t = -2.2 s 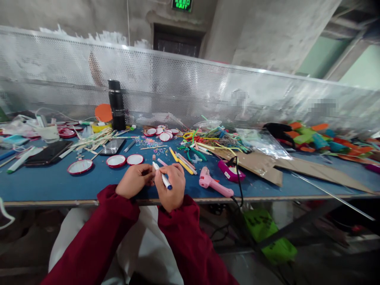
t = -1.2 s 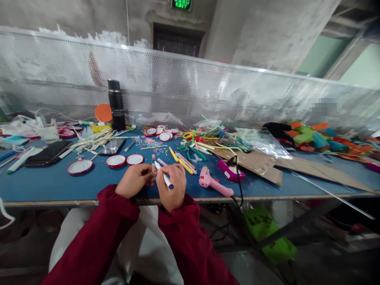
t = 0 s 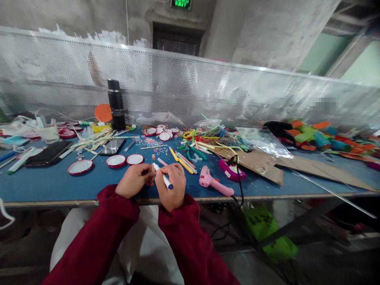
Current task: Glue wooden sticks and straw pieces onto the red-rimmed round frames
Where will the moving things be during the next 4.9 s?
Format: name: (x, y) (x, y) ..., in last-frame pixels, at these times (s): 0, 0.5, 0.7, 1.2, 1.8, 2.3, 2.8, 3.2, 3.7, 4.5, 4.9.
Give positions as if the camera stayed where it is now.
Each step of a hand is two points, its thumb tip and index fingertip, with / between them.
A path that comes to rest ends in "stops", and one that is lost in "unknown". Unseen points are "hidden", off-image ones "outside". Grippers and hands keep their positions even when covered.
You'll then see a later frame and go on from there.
white marker with blue end: (163, 176) (163, 176) (163, 177) (162, 177) (165, 174) (240, 168) (173, 169) (168, 172) (165, 173) (164, 172) (162, 174)
right hand: (161, 171)/(160, 177) (161, 171)/(160, 176) (160, 171)/(160, 177) (160, 171)/(160, 176) (162, 170)/(161, 175) (237, 162)/(236, 162) (170, 168)/(167, 160) (165, 167)/(165, 169) (161, 167)/(161, 173) stops

